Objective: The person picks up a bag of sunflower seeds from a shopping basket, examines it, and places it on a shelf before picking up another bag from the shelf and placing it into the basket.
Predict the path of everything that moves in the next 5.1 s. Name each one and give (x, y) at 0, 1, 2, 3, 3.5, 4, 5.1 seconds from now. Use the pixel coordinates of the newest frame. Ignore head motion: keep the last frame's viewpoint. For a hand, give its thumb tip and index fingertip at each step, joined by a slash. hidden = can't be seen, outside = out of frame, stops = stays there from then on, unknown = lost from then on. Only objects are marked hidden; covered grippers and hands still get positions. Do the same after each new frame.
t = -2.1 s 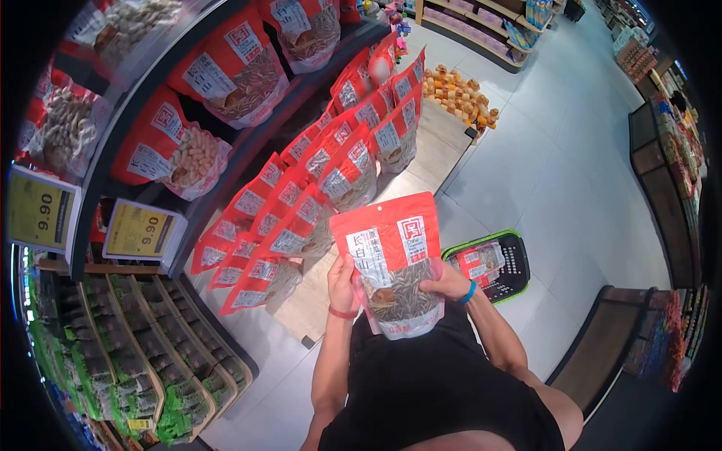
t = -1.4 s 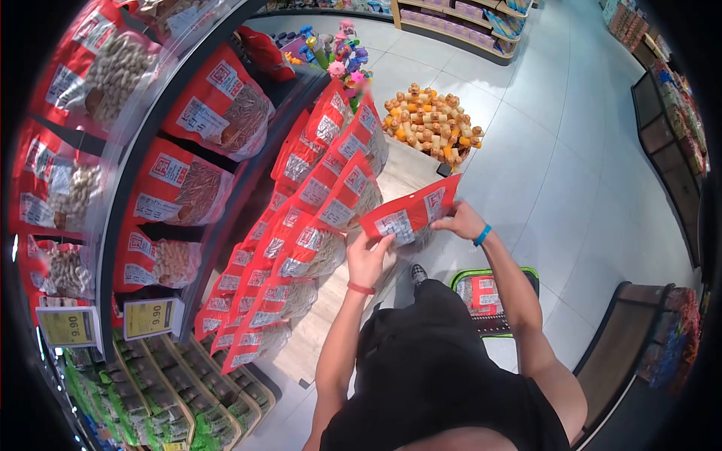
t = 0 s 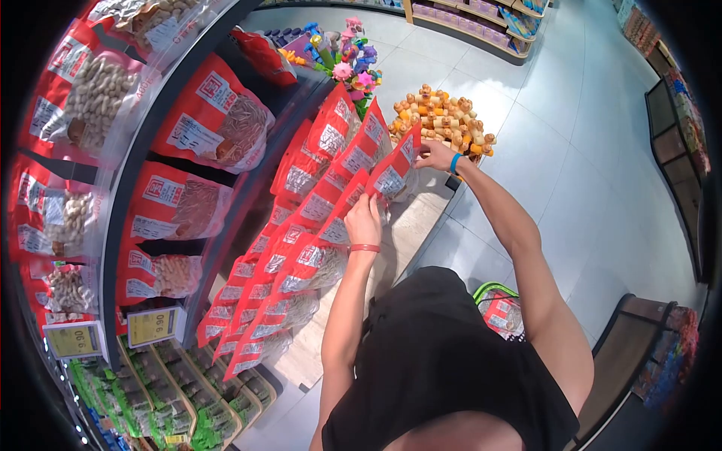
black shopping basket with green rim: (501, 312) (501, 312) (501, 312) (501, 312) (501, 312) (497, 323) (464, 312)
left hand: (374, 197)/(370, 203) (352, 317)/(353, 317) (353, 336)/(342, 323) (353, 335)/(341, 325) (443, 387)/(429, 379) (438, 395)/(422, 387) (432, 390)/(416, 384)
right hand: (416, 169)/(409, 154) (399, 200)/(412, 168) (472, 391)/(471, 393) (487, 399)/(487, 399) (524, 370)/(523, 370) (523, 353)/(529, 354) (449, 354)/(446, 359)

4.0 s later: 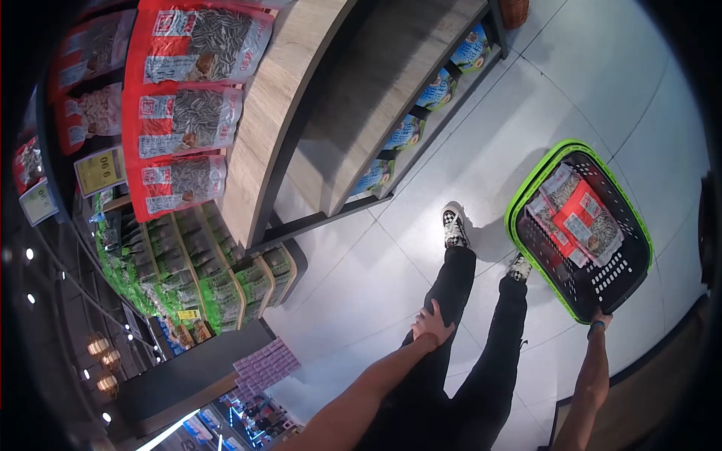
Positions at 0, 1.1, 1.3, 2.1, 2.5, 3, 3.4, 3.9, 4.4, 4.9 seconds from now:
red sunflower seed bag: (588, 223) (588, 223) (588, 223) (531, 184) (517, 176) (515, 169) (517, 206) (406, 332) (239, 417) (163, 363)
black shopping basket with green rim: (580, 231) (532, 185) (524, 169) (517, 154) stops
left hand: (452, 325)/(432, 301) (444, 310)/(423, 291) (442, 309)/(422, 291) (440, 301)/(421, 282) (445, 301)/(427, 279) (449, 299)/(430, 279) (446, 294)/(428, 282) (390, 409)/(409, 372) outside/(299, 415) (238, 417)/(226, 375)
right hand: (598, 305)/(604, 310) (492, 256)/(486, 264) (476, 232)/(462, 239) (522, 201)/(547, 198) (517, 195)/(539, 194) (508, 185)/(515, 186) (535, 242)/(537, 225) (435, 417)/(465, 356) outside/(289, 446) (232, 433)/(214, 380)

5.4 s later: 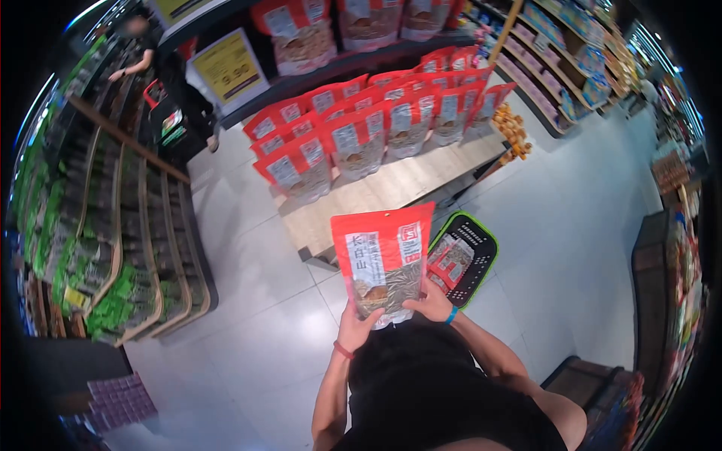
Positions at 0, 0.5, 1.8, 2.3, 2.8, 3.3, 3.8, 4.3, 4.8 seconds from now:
red sunflower seed bag: (385, 263) (332, 233) (312, 192) stops
left hand: (383, 314)/(368, 288) (335, 272)/(320, 258) (313, 218)/(298, 216) (313, 228)/(293, 222) (316, 236)/(299, 228) (322, 252)/(306, 241) (336, 294)/(324, 280) (356, 336)/(357, 337) (393, 343)/(393, 343)
right hand: (404, 305)/(404, 278) (357, 262)/(358, 237) (335, 209)/(337, 189) (350, 207)/(350, 192) (355, 204)/(354, 197) (357, 207)/(355, 200) (392, 274)/(387, 262) (429, 311)/(435, 310) (460, 323)/(459, 323)

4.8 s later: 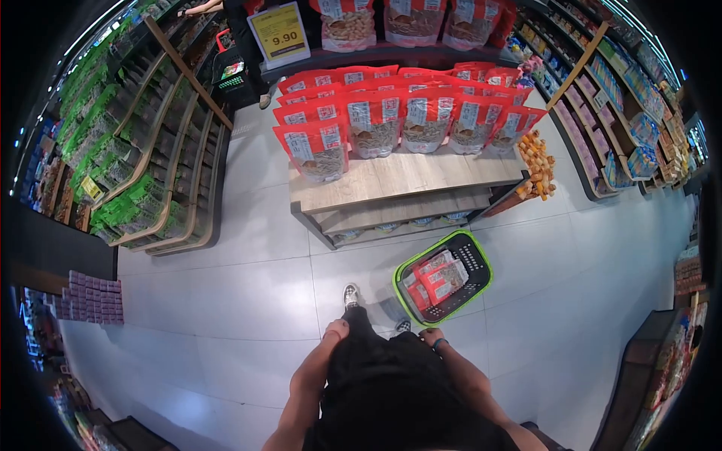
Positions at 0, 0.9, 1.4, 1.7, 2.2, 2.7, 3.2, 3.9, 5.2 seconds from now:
red sunflower seed bag: (442, 277) (442, 277) (442, 277) (442, 277) (442, 277) (443, 277) (453, 287) (431, 330) (332, 262)
left hand: (346, 323)/(348, 325) (377, 352)/(376, 347) (377, 356)/(374, 350) (388, 353)/(376, 347) (382, 330)/(364, 318) (375, 321)/(362, 313) (399, 322)/(388, 305) (406, 344)/(410, 333) (314, 287)/(316, 267)
right hand: (420, 332)/(420, 334) (443, 354)/(441, 355) (440, 355)/(436, 357) (438, 352)/(437, 355) (436, 294)/(433, 295) (438, 288)/(435, 287) (463, 297)/(460, 299) (478, 298)/(464, 307) (358, 253)/(355, 246)

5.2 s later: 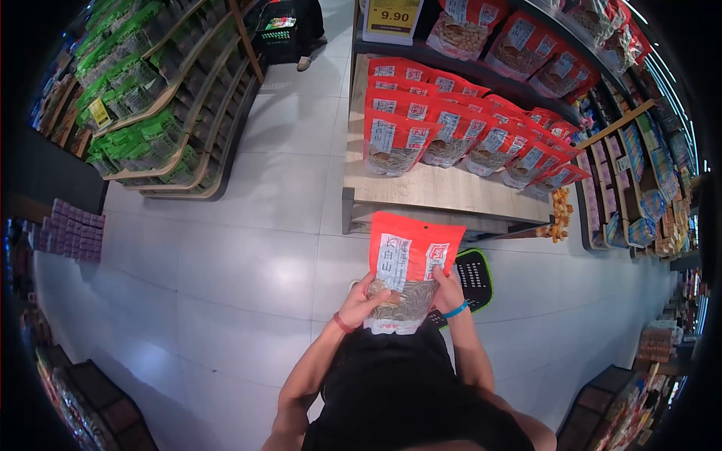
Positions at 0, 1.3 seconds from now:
red sunflower seed bag: (407, 272) (443, 203)
left hand: (389, 295)/(388, 273) (424, 212)/(416, 200)
right hand: (434, 268)/(427, 259) (449, 218)/(449, 212)

